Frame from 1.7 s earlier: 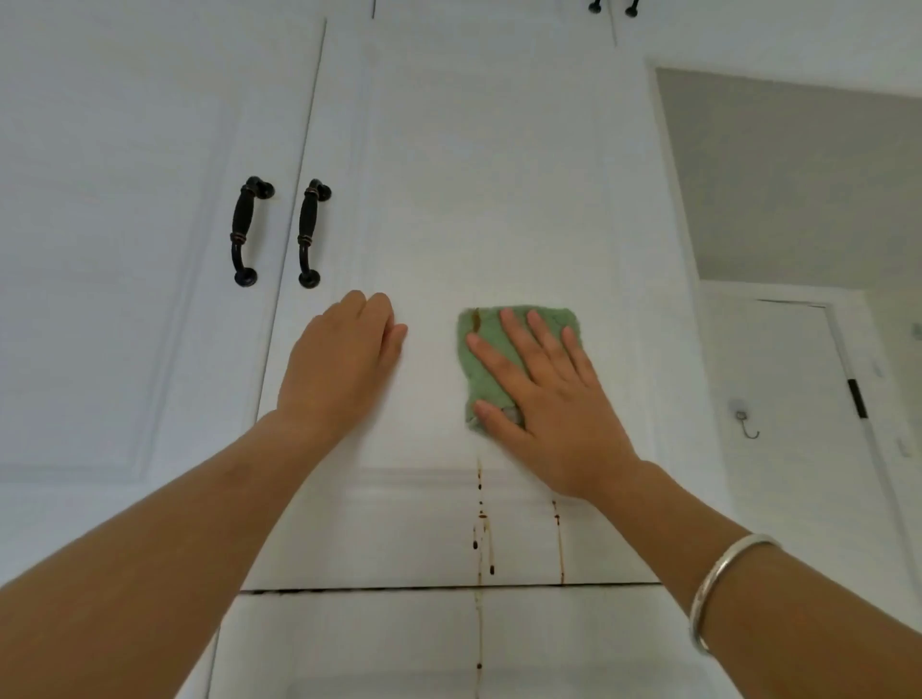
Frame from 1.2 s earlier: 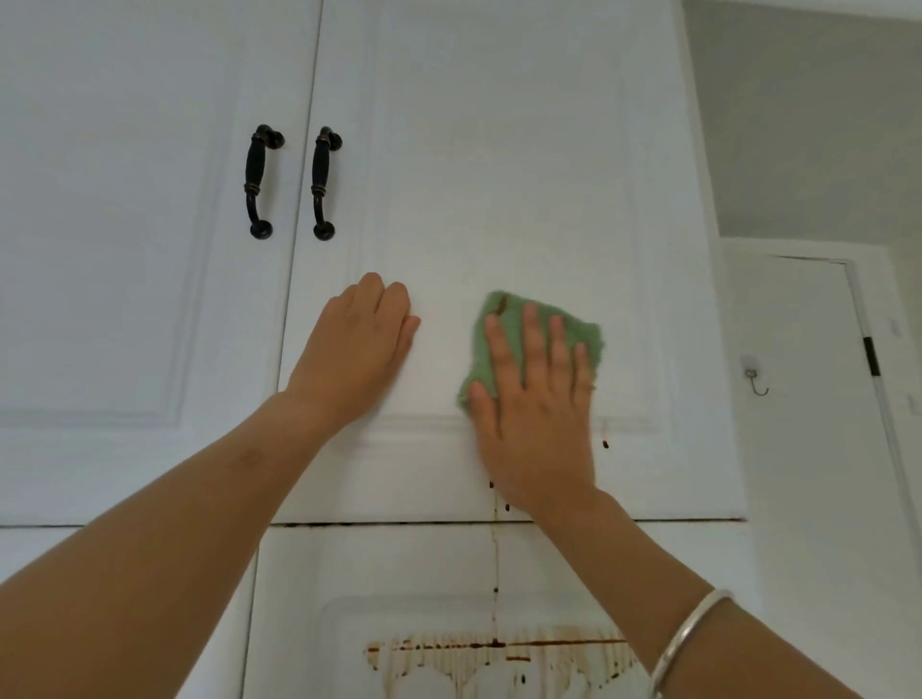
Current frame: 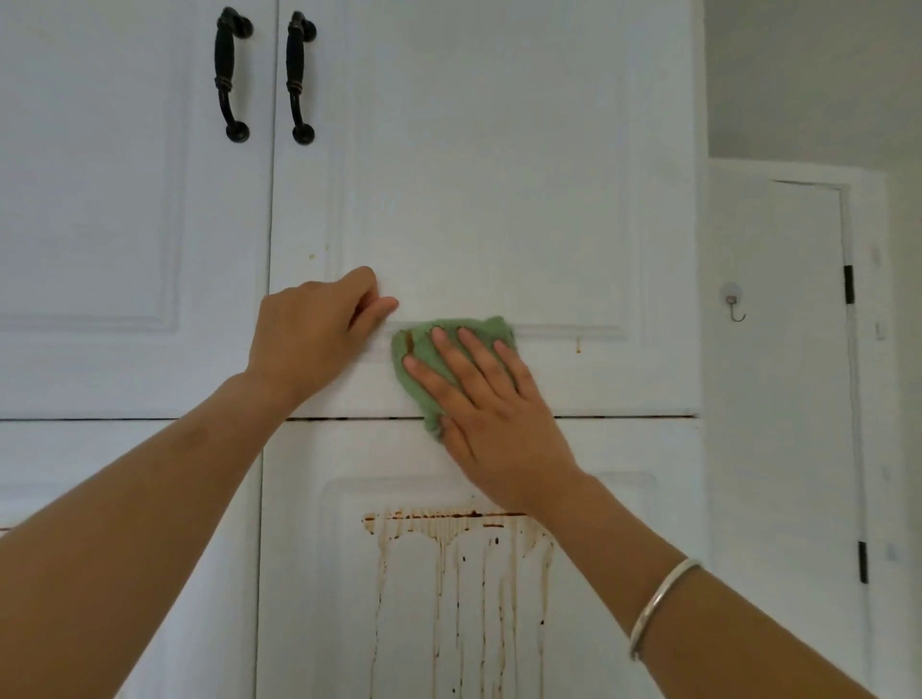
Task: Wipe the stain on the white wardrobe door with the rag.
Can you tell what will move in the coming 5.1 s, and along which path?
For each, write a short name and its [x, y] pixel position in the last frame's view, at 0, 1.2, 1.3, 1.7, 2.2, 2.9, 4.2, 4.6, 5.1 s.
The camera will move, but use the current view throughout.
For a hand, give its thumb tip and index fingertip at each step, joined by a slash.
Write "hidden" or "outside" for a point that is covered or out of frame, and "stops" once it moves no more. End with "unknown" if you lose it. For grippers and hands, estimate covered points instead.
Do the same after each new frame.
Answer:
green cleaning rag: [447, 369] [601, 375] [597, 372] [451, 377] [526, 417] [460, 432] [456, 533] [437, 574] [430, 484]
left hand: [391, 298]/[355, 312] [371, 346]/[339, 369] [371, 345]/[339, 370] [374, 346]/[342, 369] [368, 348]/[338, 374] [368, 348]/[342, 373] [408, 447]/[391, 460] [408, 445]/[420, 478] [426, 414]/[421, 421]
right hand: [446, 414]/[421, 357] [578, 398]/[591, 353] [572, 397]/[580, 348] [419, 414]/[416, 351] [532, 460]/[502, 410] [454, 479]/[429, 419] [477, 464]/[436, 498] [397, 478]/[394, 483] [418, 452]/[401, 446]

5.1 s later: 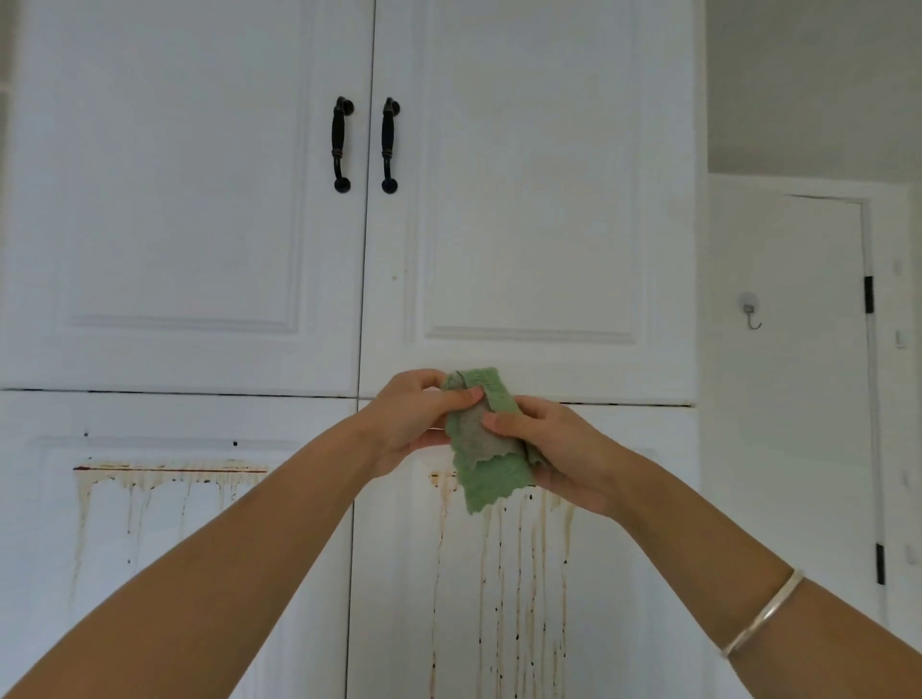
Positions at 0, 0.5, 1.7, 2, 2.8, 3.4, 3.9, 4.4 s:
green cleaning rag: [487, 440] [513, 294] [467, 10] [480, 28] [448, 144] [442, 316] [602, 442] [521, 462]
left hand: [485, 391]/[479, 397] [485, 234]/[476, 258] [449, 161]/[438, 165] [447, 154]/[435, 166] [426, 231]/[410, 247] [413, 325]/[392, 339] [423, 418]/[393, 443] [422, 416]/[393, 442]
right hand: [481, 415]/[467, 413] [506, 247]/[521, 261] [458, 38]/outside [484, 53]/[482, 2] [454, 175]/[435, 133] [457, 341]/[428, 318] [613, 473]/[606, 436] [520, 483]/[514, 453]

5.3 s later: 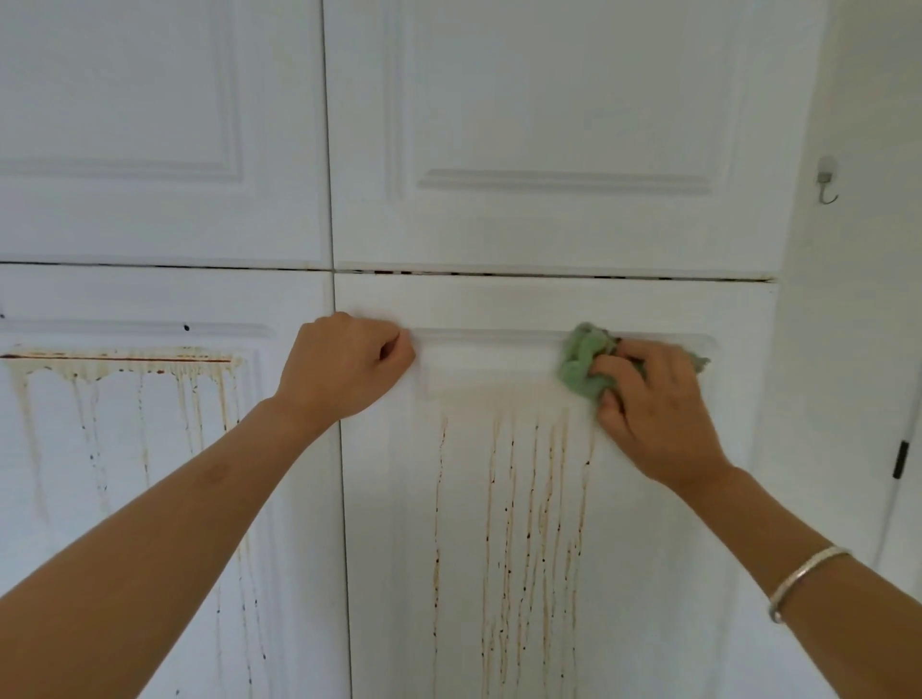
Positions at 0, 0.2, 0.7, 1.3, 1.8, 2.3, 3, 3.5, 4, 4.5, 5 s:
green cleaning rag: [602, 362] [636, 359] [440, 447] [445, 376] [456, 406] [523, 508] [565, 541] [493, 412] [435, 597] [511, 454] [535, 532]
left hand: [401, 334]/[367, 367] [406, 338]/[369, 369] [403, 336]/[367, 368] [400, 324]/[369, 367] [402, 326]/[371, 371] [445, 360]/[402, 385] [444, 362]/[404, 387] [414, 381]/[376, 420] [410, 413]/[369, 449] stops
right hand: [606, 384]/[602, 358] [644, 380]/[640, 355] [452, 468]/[416, 457] [462, 406]/[436, 368] [488, 430]/[446, 408] [545, 522]/[506, 513] [567, 556]/[559, 539] [516, 436]/[498, 407] [457, 608]/[424, 600] [533, 468]/[516, 453] [565, 537]/[538, 526]

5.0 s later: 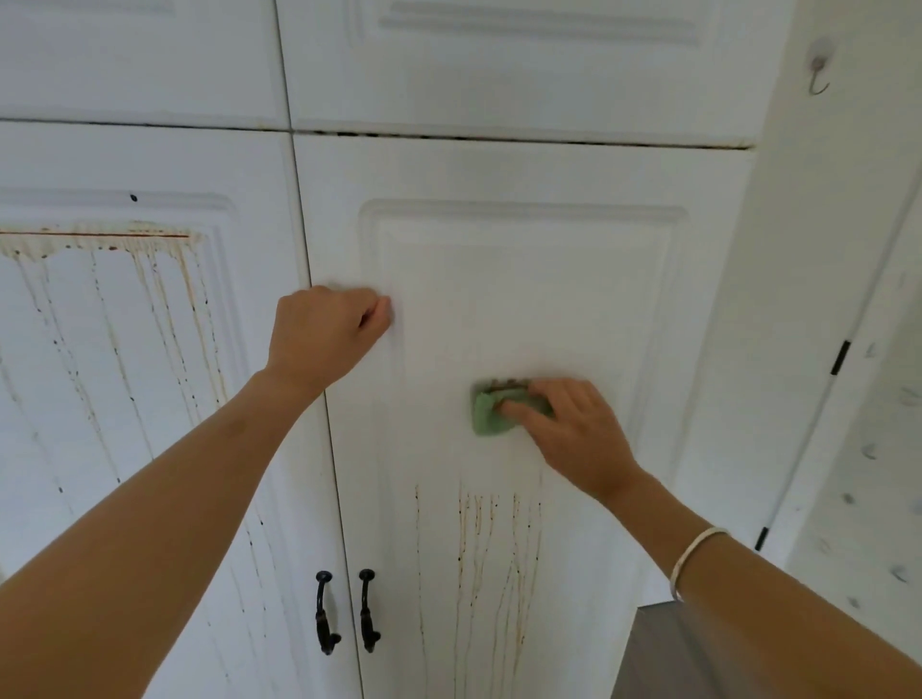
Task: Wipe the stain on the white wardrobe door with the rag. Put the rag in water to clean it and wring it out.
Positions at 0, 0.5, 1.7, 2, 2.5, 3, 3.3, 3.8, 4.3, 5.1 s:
green cleaning rag: [507, 406] [527, 497] [442, 468] [503, 556] [523, 462] [503, 573] [414, 581] outside hidden outside
left hand: [380, 296]/[348, 331] [384, 369]/[356, 398] [390, 361]/[358, 391] [386, 363]/[356, 393] [387, 364]/[357, 394] [389, 369]/[359, 399] [326, 468]/[336, 503] outside unknown
right hand: [535, 410]/[511, 401] [550, 514]/[524, 491] [466, 465]/[440, 462] [535, 576]/[506, 571] [550, 471]/[527, 458] [515, 585]/[493, 570] [421, 575]/[396, 560] outside unknown

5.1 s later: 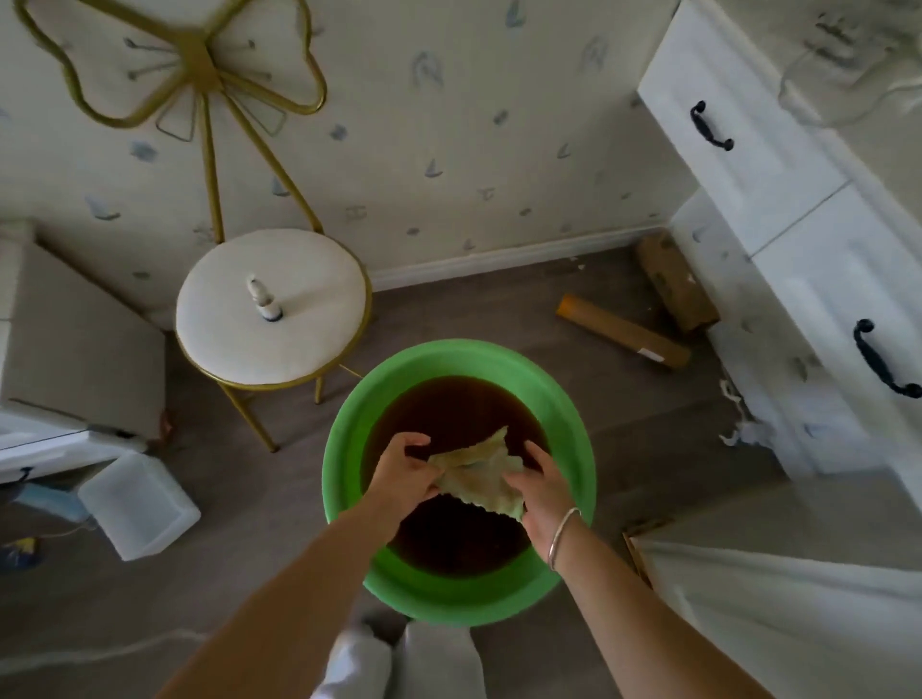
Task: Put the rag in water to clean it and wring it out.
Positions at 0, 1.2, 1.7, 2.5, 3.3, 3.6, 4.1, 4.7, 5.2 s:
green cleaning rag: [478, 474] [454, 457] [456, 465] [458, 476] [474, 475] [467, 474] [447, 470] stops
left hand: [442, 469]/[433, 445] [450, 424]/[467, 454] [463, 436]/[455, 463] [429, 474]/[448, 467] [487, 408]/[503, 436] [496, 432]/[494, 436] [461, 422]/[459, 429] [431, 453]/[436, 456] [449, 406]/[461, 441]
right hand: [502, 475]/[518, 442] [431, 434]/[453, 432] [467, 465]/[447, 470] [471, 497]/[483, 464] [498, 420]/[433, 434] [448, 455]/[418, 462] [432, 481]/[442, 471] [433, 515]/[445, 494] [429, 482]/[443, 484]

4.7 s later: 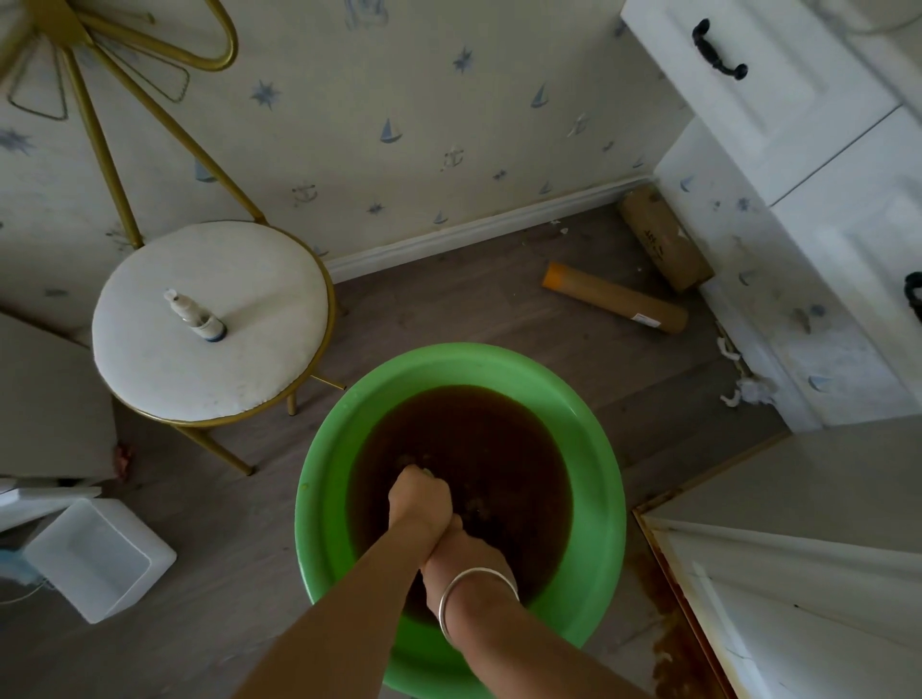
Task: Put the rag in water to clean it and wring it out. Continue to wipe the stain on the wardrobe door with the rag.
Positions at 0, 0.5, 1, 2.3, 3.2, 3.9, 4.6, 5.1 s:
green cleaning rag: [447, 513] [446, 521] hidden [584, 411] hidden hidden hidden hidden
left hand: [427, 482]/[433, 483] [442, 431]/[463, 475] [436, 449]/[452, 491] [542, 451]/[571, 345] unknown
right hand: [437, 563]/[449, 530] [429, 538]/[446, 532] [420, 560]/[446, 573] [617, 302]/[548, 330] unknown

